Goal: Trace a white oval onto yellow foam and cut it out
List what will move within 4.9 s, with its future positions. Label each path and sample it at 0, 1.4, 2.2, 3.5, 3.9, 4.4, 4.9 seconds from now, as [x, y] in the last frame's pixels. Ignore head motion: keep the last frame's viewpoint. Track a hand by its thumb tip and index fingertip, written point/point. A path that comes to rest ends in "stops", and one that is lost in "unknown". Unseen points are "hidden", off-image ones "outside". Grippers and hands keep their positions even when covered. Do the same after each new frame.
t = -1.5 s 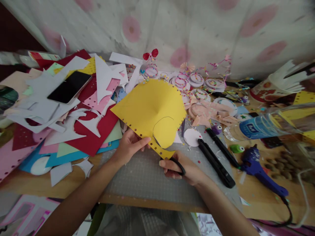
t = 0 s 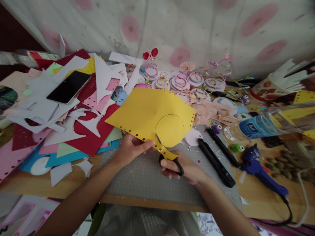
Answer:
yellow foam sheet with star-punched edges: [152, 118] [153, 121] [144, 129] [143, 131] stops
left hand: [155, 142]/[152, 146] [160, 147]/[153, 148] [155, 146]/[151, 160] [157, 147]/[145, 162] [157, 148]/[151, 163] [155, 148]/[153, 164] [158, 148]/[154, 164]
right hand: [160, 162]/[165, 171] [157, 164]/[164, 169] [162, 161]/[164, 166] [161, 162]/[156, 161] [161, 162]/[157, 165] [162, 163]/[160, 166] [161, 161]/[157, 162]

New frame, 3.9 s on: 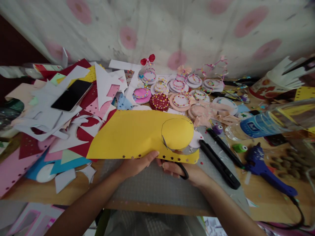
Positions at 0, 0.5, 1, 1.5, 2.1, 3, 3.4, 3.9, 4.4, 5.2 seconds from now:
left hand: [158, 151]/[153, 167] [157, 151]/[155, 168] [159, 151]/[156, 167] [159, 153]/[154, 169] [160, 154]/[151, 170] [152, 146]/[155, 162] [154, 148]/[153, 165] [155, 151]/[148, 167] [156, 154]/[151, 168] [156, 155]/[151, 171]
right hand: [162, 166]/[159, 168] [164, 166]/[162, 170] [162, 165]/[159, 166] [162, 167]/[162, 165] [162, 166]/[164, 171] [163, 159]/[167, 168] [163, 159]/[167, 168] [164, 161]/[161, 165] [166, 162]/[167, 169] [166, 164]/[166, 169]

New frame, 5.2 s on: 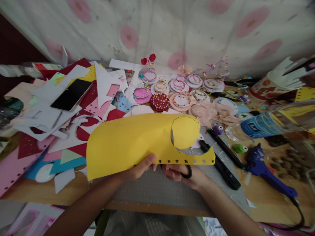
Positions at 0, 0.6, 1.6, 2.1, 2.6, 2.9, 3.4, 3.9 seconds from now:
yellow foam sheet with star-punched edges: [143, 141] [140, 141] [138, 144] [128, 149] [133, 155] [130, 157] [118, 162] [114, 157]
black-handled scissors: [176, 163] [178, 160] [182, 157] [175, 157] [166, 158] [167, 161] [171, 174] [171, 161]
left hand: [156, 155]/[151, 172] [158, 157]/[153, 173] [158, 157]/[152, 171] [155, 167]/[151, 179] [81, 168]/[108, 165] [105, 168]/[109, 155] [87, 190]/[93, 177] [99, 177]/[101, 171]
right hand: [166, 164]/[166, 169] [169, 160]/[169, 169] [177, 155]/[162, 164] [170, 153]/[167, 167] [162, 155]/[165, 170] [163, 161]/[165, 174] [173, 187]/[161, 184] [171, 168]/[163, 175]

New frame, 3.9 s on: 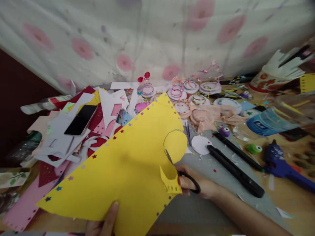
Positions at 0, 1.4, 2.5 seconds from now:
left hand: [113, 198]/[114, 190] [115, 203]/[110, 190] [118, 203]/[116, 195]

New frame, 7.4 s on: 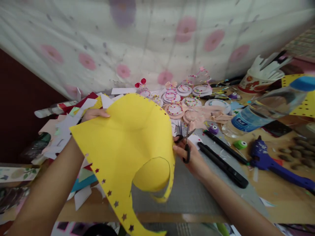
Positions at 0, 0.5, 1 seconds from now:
yellow foam sheet with star-punched edges: [130, 144] [145, 131] [138, 135]
black-handled scissors: [184, 142] [187, 139] [192, 146]
left hand: [108, 115]/[116, 117] [139, 151]/[147, 136] [142, 150]/[144, 141]
right hand: [173, 146]/[175, 141] [177, 140]/[182, 140] [179, 145]/[179, 146]

